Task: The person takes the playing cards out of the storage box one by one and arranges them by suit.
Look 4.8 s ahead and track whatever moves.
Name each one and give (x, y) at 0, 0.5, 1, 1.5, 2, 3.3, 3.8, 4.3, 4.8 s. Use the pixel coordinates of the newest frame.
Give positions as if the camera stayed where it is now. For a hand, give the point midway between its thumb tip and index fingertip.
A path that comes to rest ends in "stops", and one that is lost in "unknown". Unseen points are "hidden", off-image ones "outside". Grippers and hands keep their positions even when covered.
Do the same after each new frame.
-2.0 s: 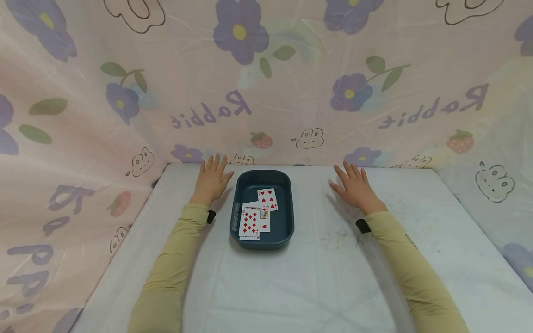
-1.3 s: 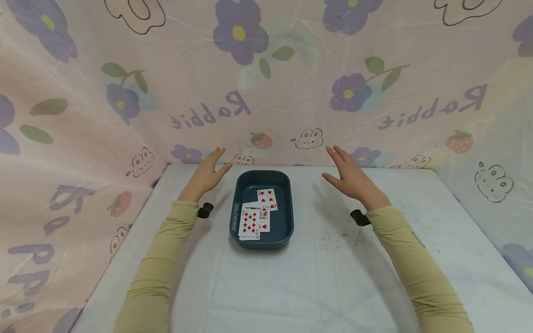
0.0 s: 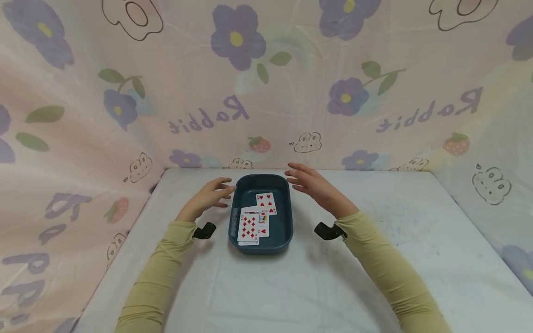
ten of diamonds playing card: (248, 227) (248, 227) (248, 227) (248, 227) (246, 229) (267, 236) stops
left hand: (234, 184) (237, 191) (236, 200) stops
right hand: (291, 168) (276, 181) (267, 192) (265, 198) (264, 201) (260, 205) (258, 206) (254, 211) (257, 205)

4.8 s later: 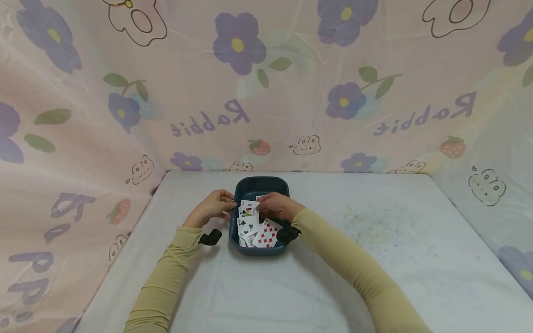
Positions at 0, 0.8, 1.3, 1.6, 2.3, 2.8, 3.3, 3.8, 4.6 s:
king of spades playing card: (249, 211) (259, 209) (262, 205) (266, 200) (303, 188) (304, 196) (300, 194) stops
right hand: (257, 207) (266, 196) (272, 192) (279, 186) (315, 179) (315, 187) (310, 185) (312, 184) (314, 180)

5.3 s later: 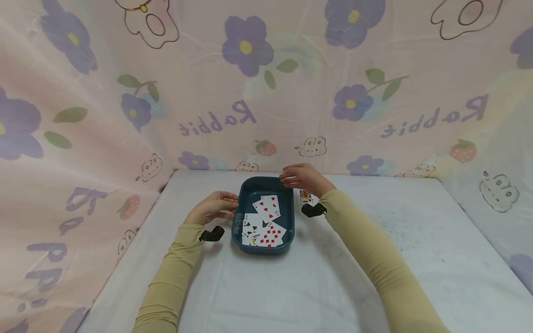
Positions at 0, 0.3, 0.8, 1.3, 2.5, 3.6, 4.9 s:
three of hearts playing card: (263, 210) (263, 210) (263, 210) (263, 210) (254, 216) (256, 232) (258, 203)
right hand: (285, 172) (277, 178) (275, 183) (270, 189) (261, 195) (258, 215) (266, 195)

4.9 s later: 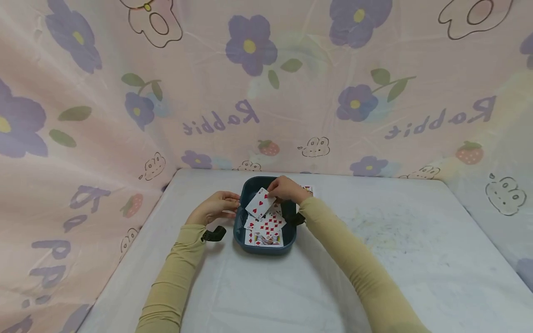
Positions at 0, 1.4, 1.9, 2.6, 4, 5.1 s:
three of hearts playing card: (261, 203) (318, 191) (332, 190) (329, 195) hidden (329, 197)
right hand: (269, 196) (331, 197) (342, 200) (342, 202) (299, 178) (265, 203)

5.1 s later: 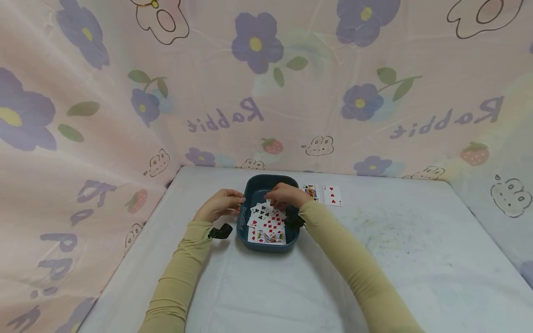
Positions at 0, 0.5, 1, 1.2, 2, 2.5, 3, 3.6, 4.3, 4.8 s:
eight of spades playing card: (263, 213) (262, 223) (263, 221) (263, 213) (276, 199) (299, 190) (333, 184) (353, 193) (358, 196) (358, 196)
right hand: (268, 201) (266, 215) (269, 219) (271, 209) (281, 191) (308, 181) (345, 181) (365, 189) (369, 194) (369, 196)

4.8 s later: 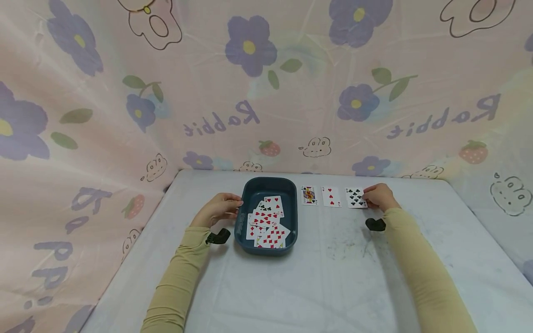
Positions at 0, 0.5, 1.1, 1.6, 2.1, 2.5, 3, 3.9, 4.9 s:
ten of diamonds playing card: (275, 237) (275, 237) (275, 237) (275, 237) (275, 237) (275, 237) (270, 237) (267, 220) (314, 196)

